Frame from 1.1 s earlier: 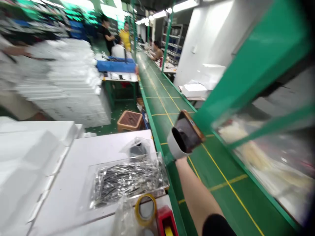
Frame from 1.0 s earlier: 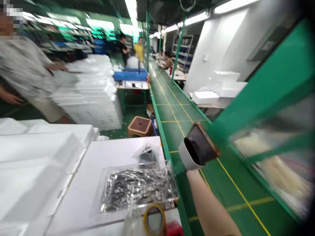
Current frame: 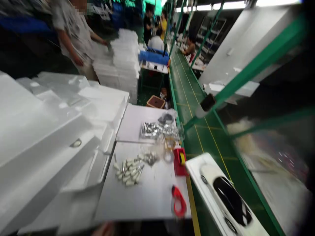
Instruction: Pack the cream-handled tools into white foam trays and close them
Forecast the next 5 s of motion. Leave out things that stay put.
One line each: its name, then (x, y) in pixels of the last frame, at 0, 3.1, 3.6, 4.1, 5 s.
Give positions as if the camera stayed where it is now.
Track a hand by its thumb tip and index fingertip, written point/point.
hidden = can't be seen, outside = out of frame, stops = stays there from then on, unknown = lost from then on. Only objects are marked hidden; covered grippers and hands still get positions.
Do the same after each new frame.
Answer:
white model car on foam base: (227, 199) outside hidden hidden hidden
white foam tray lid: hidden hidden (135, 224) (133, 213) (135, 218)
right hand: (235, 231)/(226, 197) outside (167, 229)/(164, 216) (159, 209)/(159, 202) (165, 194)/(170, 184)

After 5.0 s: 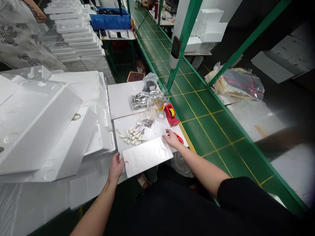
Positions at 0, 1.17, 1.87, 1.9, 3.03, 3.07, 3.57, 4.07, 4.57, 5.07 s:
cream-handled tool: hidden hidden (140, 106) (139, 107) (127, 153) (127, 153) (134, 151) (138, 156) stops
metal tweezers: hidden hidden hidden hidden (135, 87) (137, 87) (163, 129) (164, 150) (162, 152) (161, 147)
left hand: (123, 157)/(119, 152) (137, 137)/(138, 138) (139, 104)/(140, 105) (139, 105)/(140, 105) (128, 151)/(127, 152) (128, 151)/(127, 151) (137, 149)/(135, 149) (140, 155)/(139, 154) stops
right hand: (163, 135)/(165, 130) (152, 90)/(151, 89) (143, 113)/(141, 105) (143, 115)/(140, 107) (136, 91)/(136, 91) (137, 91)/(138, 91) (163, 129)/(168, 129) (169, 148)/(169, 151) (164, 155)/(165, 156) (162, 151)/(165, 150)

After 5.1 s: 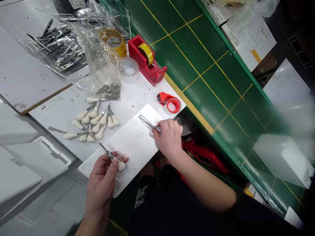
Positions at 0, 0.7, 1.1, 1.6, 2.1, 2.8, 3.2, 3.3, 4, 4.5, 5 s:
cream-handled tool: (115, 160) (150, 149) (174, 134) (177, 134) (156, 133) (154, 131) (152, 130) (152, 130) hidden hidden hidden
piece of yellow tape: hidden hidden hidden hidden hidden hidden hidden hidden (177, 65) (158, 61) (167, 73)
left hand: (117, 159)/(117, 155) (156, 148)/(151, 146) (157, 142)/(159, 136) (157, 141)/(153, 141) (154, 147)/(157, 140) (155, 148)/(155, 137) (142, 143)/(148, 136) (141, 135)/(147, 129) (167, 120)/(169, 113) (165, 120)/(167, 118) (166, 119)/(168, 118)
right hand: (154, 130)/(158, 127) (156, 165)/(156, 153) (175, 145)/(179, 140) (178, 144)/(184, 139) (160, 140)/(160, 137) (159, 140)/(158, 135) (157, 140)/(158, 132) (155, 143)/(157, 132) (177, 73)/(175, 62) (160, 67)/(160, 62) (168, 83)/(168, 84)

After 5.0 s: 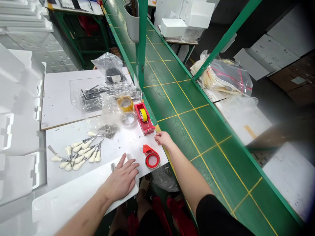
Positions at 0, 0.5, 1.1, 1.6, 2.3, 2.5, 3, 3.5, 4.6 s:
red handheld tape dispenser: (151, 157) (151, 157) (151, 157) (151, 157) (151, 157) (151, 157) (149, 153) (162, 157) (170, 160)
piece of yellow tape: (158, 129) (140, 178) (103, 195) (117, 183) hidden hidden hidden hidden hidden
left hand: (136, 176)/(139, 175) (126, 177)/(136, 166) (90, 193)/(97, 187) (107, 175)/(109, 159) (121, 191)/(127, 171) (111, 180)/(113, 157) (135, 169)/(140, 154) (149, 150)/(152, 154) (143, 135)/(137, 136)
right hand: (156, 137)/(156, 138) (143, 181)/(150, 178) (104, 205)/(108, 206) (120, 186)/(122, 186) (131, 189)/(144, 180) (128, 187)/(138, 170) (149, 160)/(153, 149) (171, 162)/(171, 151) (186, 163)/(183, 151)

